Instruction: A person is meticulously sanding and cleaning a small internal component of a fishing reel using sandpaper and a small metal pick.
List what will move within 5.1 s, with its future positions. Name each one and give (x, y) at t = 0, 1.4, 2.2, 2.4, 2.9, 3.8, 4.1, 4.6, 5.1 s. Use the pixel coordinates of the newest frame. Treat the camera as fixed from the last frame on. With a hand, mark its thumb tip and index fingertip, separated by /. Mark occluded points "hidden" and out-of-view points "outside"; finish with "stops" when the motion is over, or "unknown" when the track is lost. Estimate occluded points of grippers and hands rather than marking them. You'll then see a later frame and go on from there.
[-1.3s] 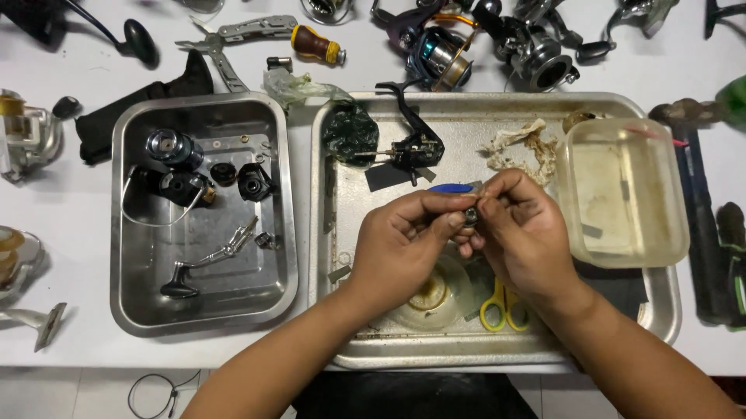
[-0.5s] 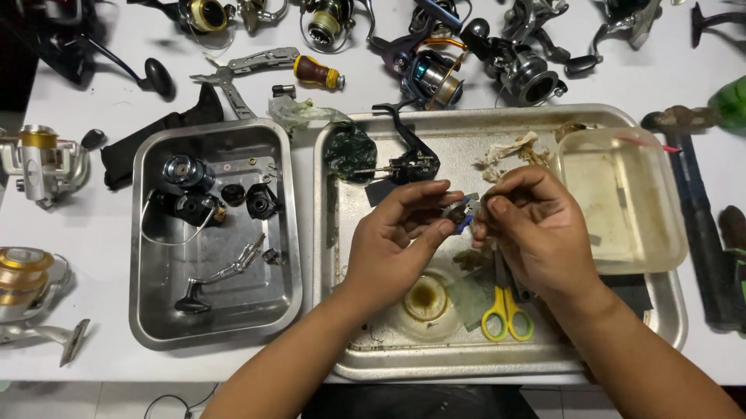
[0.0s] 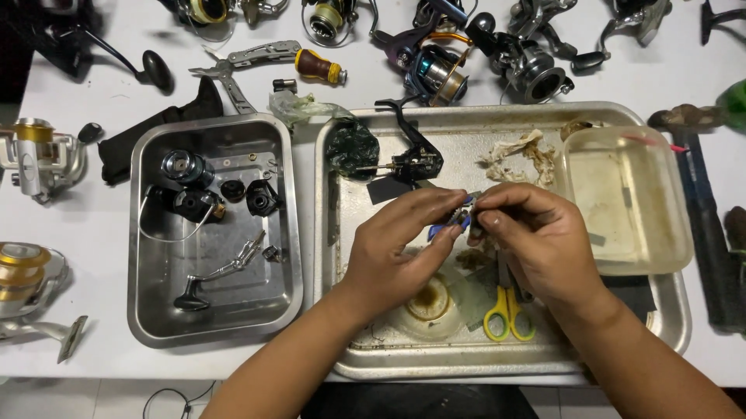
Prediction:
left hand: (462, 229)/(465, 202) (453, 226)/(462, 203) (462, 226)/(468, 199) (463, 222)/(469, 195) (461, 220)/(468, 192) (458, 218)/(461, 185) stops
right hand: (481, 216)/(482, 204) (473, 215)/(476, 208) (481, 218)/(479, 214) (481, 220)/(479, 214) (482, 221)/(483, 212) (474, 210)/(476, 200) (470, 209)/(473, 202) (474, 208)/(472, 208) (464, 215)/(469, 205)

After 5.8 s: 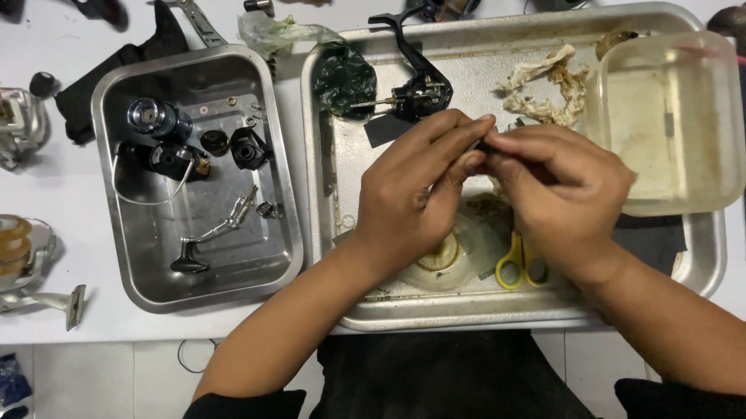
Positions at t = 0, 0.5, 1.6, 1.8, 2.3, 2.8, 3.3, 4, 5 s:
small black sandpaper piece: (488, 145) hidden (506, 135) (502, 142) (491, 145) (488, 142) (492, 138) (484, 143) (491, 147)
right hand: (489, 151)/(492, 141) (492, 150)/(489, 150) (506, 151)/(510, 135) (509, 152)/(509, 141) (495, 157)/(499, 148) (493, 153)/(494, 143) (488, 161)/(490, 154) (483, 151)/(485, 143) (490, 165)/(495, 150)

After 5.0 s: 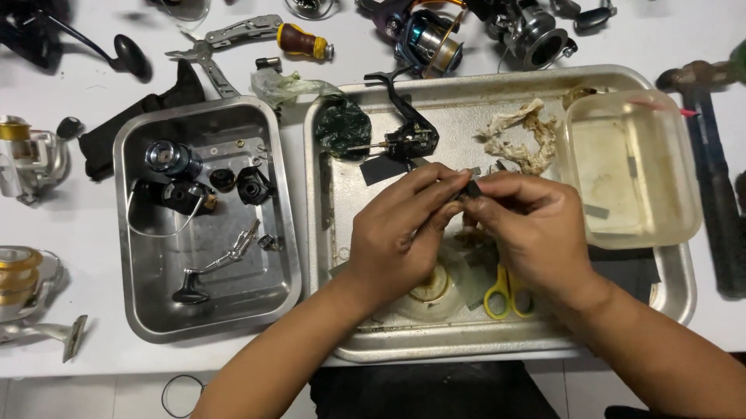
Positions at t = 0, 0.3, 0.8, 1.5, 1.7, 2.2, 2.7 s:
small metal pinion gear: (459, 194) (456, 193) (454, 190) (449, 182) stops
small black sandpaper piece: (472, 189) (467, 188) (469, 183) (473, 176) (471, 175) (472, 165) (466, 176)
left hand: (459, 206)/(462, 176) (455, 205)/(461, 174) (456, 203)/(461, 172) (449, 198)/(457, 160) (449, 198)/(457, 162) (440, 191)/(452, 159) (444, 195)/(454, 162)
right hand: (472, 204)/(476, 191) (468, 202)/(470, 190) (467, 196)/(466, 191) (471, 189)/(477, 173) (473, 185)/(480, 171) (476, 179)/(480, 168) (464, 189)/(467, 180)

